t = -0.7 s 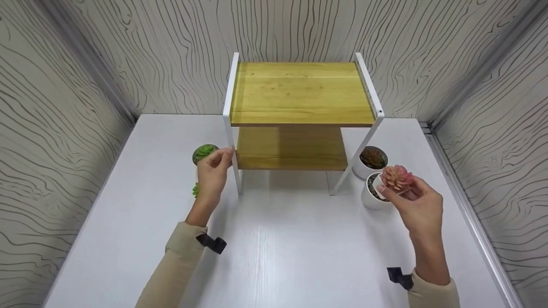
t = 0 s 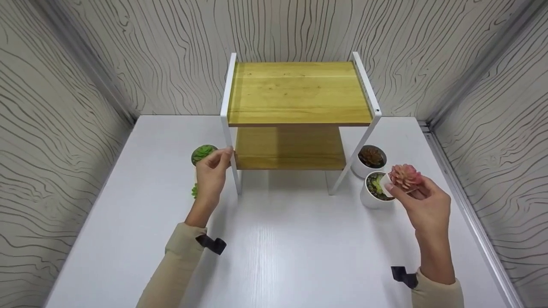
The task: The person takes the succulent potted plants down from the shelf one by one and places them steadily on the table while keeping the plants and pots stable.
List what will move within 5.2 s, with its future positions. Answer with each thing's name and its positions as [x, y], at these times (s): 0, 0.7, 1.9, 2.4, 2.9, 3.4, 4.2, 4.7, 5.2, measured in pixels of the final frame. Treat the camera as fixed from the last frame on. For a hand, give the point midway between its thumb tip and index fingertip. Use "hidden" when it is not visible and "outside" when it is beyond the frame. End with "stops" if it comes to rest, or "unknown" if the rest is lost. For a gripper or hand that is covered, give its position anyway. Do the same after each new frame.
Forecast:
pink succulent in small white pot: [403, 180] [415, 175] [424, 174] [423, 175] [420, 173] [414, 172] [404, 168] [402, 170] [400, 171]
right hand: [401, 188] [412, 185] [422, 180] [422, 181] [419, 181] [414, 181] [405, 176] stops

